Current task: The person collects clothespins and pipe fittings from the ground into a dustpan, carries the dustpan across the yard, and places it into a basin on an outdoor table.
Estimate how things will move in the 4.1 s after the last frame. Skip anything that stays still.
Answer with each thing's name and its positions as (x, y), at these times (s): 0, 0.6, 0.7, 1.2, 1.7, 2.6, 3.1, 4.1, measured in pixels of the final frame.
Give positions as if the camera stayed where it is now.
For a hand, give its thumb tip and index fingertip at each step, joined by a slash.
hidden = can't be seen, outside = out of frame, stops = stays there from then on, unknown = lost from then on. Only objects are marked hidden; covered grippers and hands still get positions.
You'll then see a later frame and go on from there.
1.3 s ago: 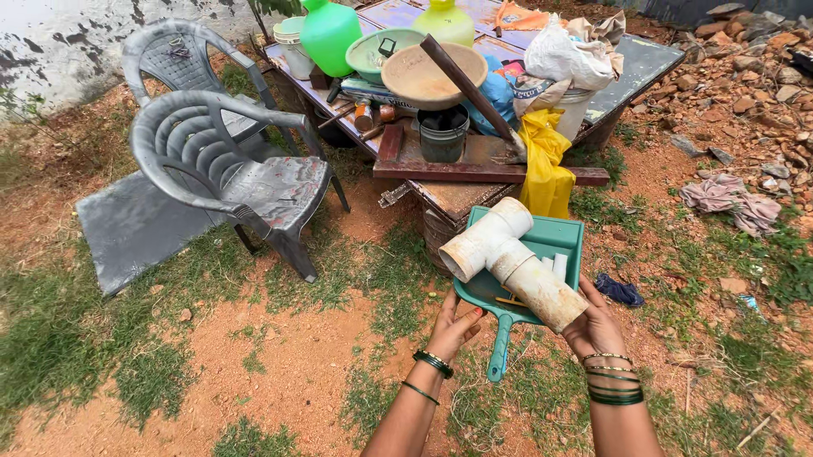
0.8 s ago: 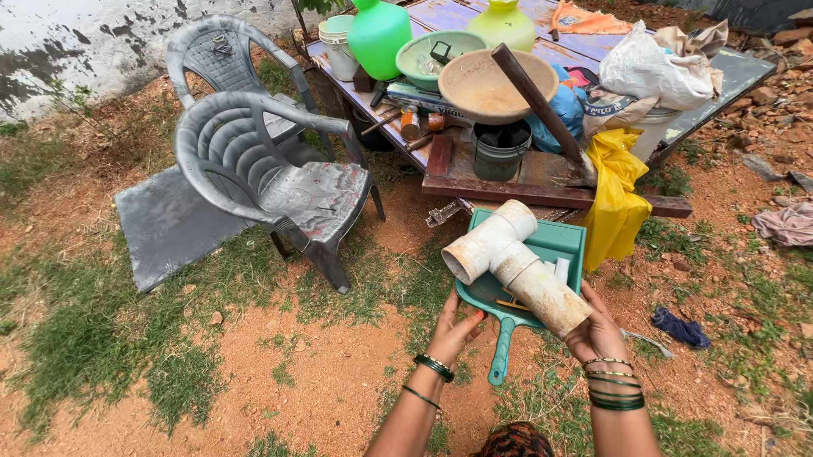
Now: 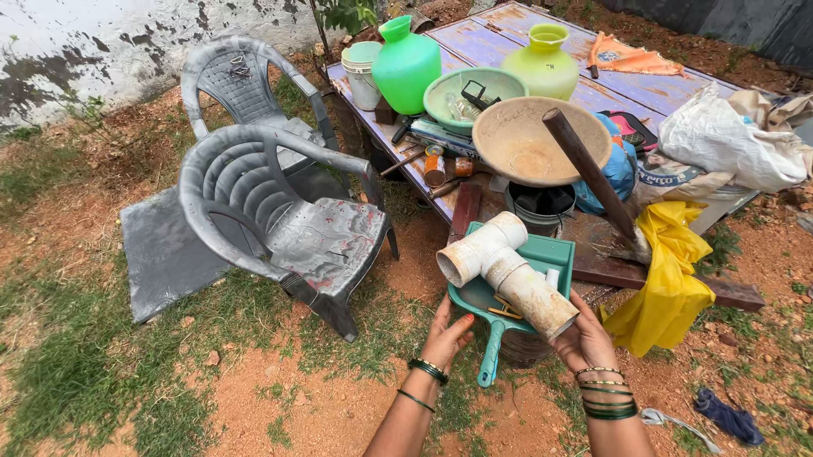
teal dustpan with pipe fittings and clothespins: (511, 279) (506, 253) (506, 249) (509, 221) (528, 214) (553, 201) stops
left hand: (470, 316)/(450, 289) (462, 281)/(451, 260) (461, 276)/(451, 254) (463, 236)/(459, 218) (504, 224)/(492, 195) (530, 211)/(516, 181) (532, 211)/(522, 182) (521, 213)/(516, 175)
right hand: (573, 309)/(566, 289) (565, 282)/(559, 264) (562, 277)/(559, 260) (562, 255)/(560, 240) (570, 245)/(572, 234) (607, 220)/(584, 218) (601, 220)/(581, 226) (596, 215)/(594, 219)

